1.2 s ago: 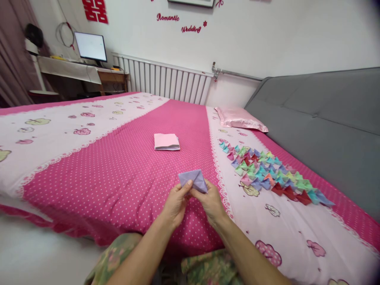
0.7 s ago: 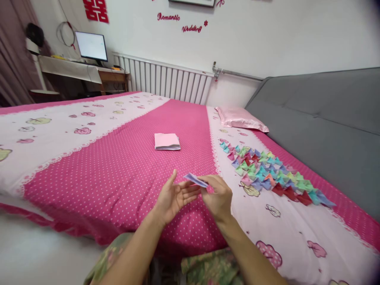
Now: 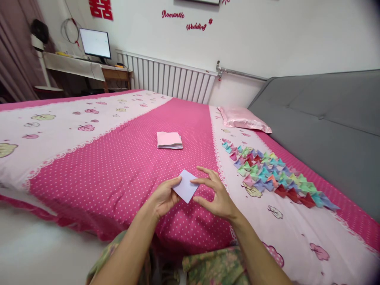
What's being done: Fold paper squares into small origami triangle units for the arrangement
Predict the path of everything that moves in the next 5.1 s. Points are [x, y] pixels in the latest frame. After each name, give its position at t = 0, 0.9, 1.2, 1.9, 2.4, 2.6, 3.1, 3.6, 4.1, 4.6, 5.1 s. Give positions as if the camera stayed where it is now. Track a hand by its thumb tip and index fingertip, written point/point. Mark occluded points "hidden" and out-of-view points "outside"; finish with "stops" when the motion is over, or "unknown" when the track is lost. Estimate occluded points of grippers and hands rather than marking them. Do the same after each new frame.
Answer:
lavender origami paper: [186, 186] [188, 186] [189, 188] [195, 188] [196, 189] [196, 188] [194, 186] [190, 186] [191, 186] [191, 185] [199, 180]
left hand: [183, 179]/[188, 177] [184, 179]/[189, 179] [186, 180]/[190, 179] [188, 178]/[198, 180] [196, 183]/[201, 185] [196, 183]/[201, 184] [192, 182]/[198, 179] [186, 179]/[192, 178] [191, 182]/[198, 180] [186, 177]/[198, 181] [193, 181]/[194, 177]
right hand: [196, 198]/[192, 182] [202, 191]/[194, 184] [202, 190]/[195, 185] [198, 184]/[198, 185] [198, 185]/[202, 177] [200, 183]/[199, 177] [207, 176]/[201, 173] [200, 188]/[196, 182] [201, 183]/[199, 183] [201, 184]/[197, 180] [203, 181]/[200, 183]

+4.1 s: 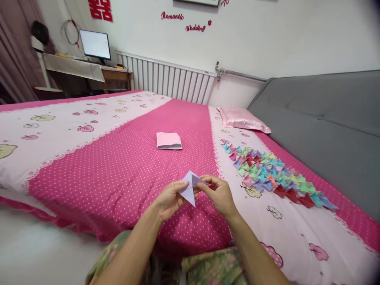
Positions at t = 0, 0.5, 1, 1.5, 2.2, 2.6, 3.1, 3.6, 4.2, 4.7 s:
lavender origami paper: [190, 187] [190, 186] [198, 180] [198, 184] [198, 181] [199, 183] [201, 184] [203, 184] [198, 183] [192, 186]
right hand: [199, 183]/[198, 183] [200, 184]/[196, 180] [202, 182]/[199, 183] [201, 184]/[198, 181] [199, 183]/[198, 173] [199, 183]/[195, 176] [199, 184]/[195, 181] [200, 184]/[199, 175] [200, 184]/[199, 178] [202, 184]/[196, 178]

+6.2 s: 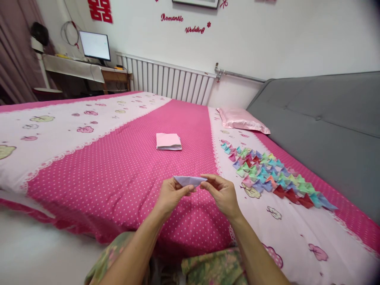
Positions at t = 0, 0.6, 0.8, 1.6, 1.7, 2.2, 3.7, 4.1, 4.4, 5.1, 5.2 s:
lavender origami paper: [190, 181] [190, 182] [191, 182] [191, 184] [191, 185] [190, 179] [197, 184] [197, 189] stops

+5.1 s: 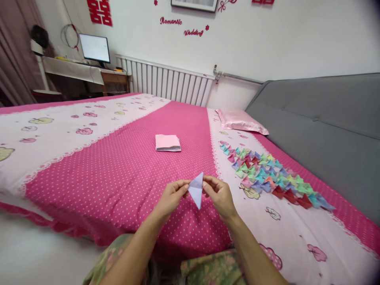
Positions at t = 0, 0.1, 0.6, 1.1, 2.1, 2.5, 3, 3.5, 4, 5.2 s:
lavender origami paper: [197, 189] [196, 190] [198, 192] [202, 194] [201, 189] [193, 185] [195, 183] [201, 189] [203, 190] [188, 190]
left hand: [191, 186]/[196, 184] [190, 185]/[195, 183] [193, 186]/[195, 185] [198, 186]/[197, 187] [201, 193]/[201, 186] [189, 185]/[194, 181] [201, 192]/[199, 184] [205, 199]/[202, 204] [205, 201]/[203, 205] [189, 185]/[192, 188]
right hand: [203, 183]/[199, 179] [202, 184]/[199, 179] [197, 192]/[195, 178] [199, 189]/[196, 185] [205, 188]/[198, 179] [201, 192]/[191, 177] [198, 186]/[201, 170] [204, 182]/[203, 184] [205, 181]/[206, 187] [198, 196]/[191, 187]

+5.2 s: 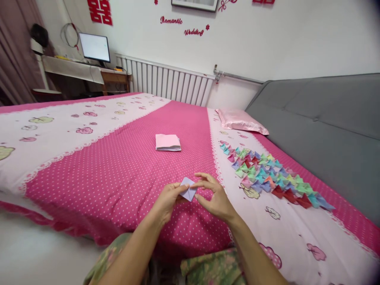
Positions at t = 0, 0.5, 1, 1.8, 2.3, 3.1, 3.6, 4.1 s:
lavender origami paper: [188, 189] [189, 190] [192, 188] [194, 187] [194, 188] [195, 186] [192, 186] [192, 186]
left hand: [190, 184]/[192, 188] [189, 185]/[193, 189] [190, 185]/[194, 190] [194, 189]/[200, 187] [195, 185]/[202, 189] [193, 181]/[199, 188] [192, 183]/[195, 184] [193, 184]/[195, 184]
right hand: [199, 195]/[191, 187] [199, 195]/[191, 189] [198, 192]/[193, 188] [198, 186]/[196, 185] [199, 185]/[196, 187] [201, 183]/[203, 185] [199, 186]/[200, 181] [202, 184]/[200, 183]

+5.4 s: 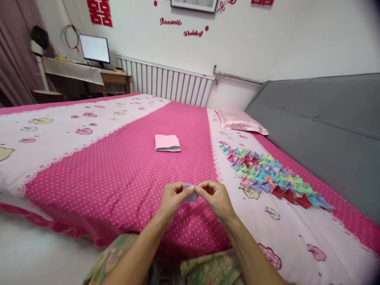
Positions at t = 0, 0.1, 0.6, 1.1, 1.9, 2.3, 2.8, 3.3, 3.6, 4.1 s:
lavender origami paper: [191, 192] [191, 192] [195, 192] [193, 179] [195, 184] [194, 185] [194, 183] [195, 184] [192, 186] [192, 186]
left hand: [195, 187]/[195, 192] [194, 186]/[195, 191] [193, 187]/[191, 185] [192, 185]/[190, 184] [195, 191]/[197, 189] [194, 190]/[191, 180] [191, 186]/[192, 184] [193, 188]/[191, 185] [196, 192]/[197, 188] [196, 192]/[196, 192]
right hand: [197, 188]/[197, 191] [197, 189]/[198, 192] [198, 185]/[198, 184] [200, 184]/[204, 177] [196, 190]/[195, 180] [197, 189]/[194, 183] [199, 189]/[197, 179] [200, 188]/[198, 184] stops

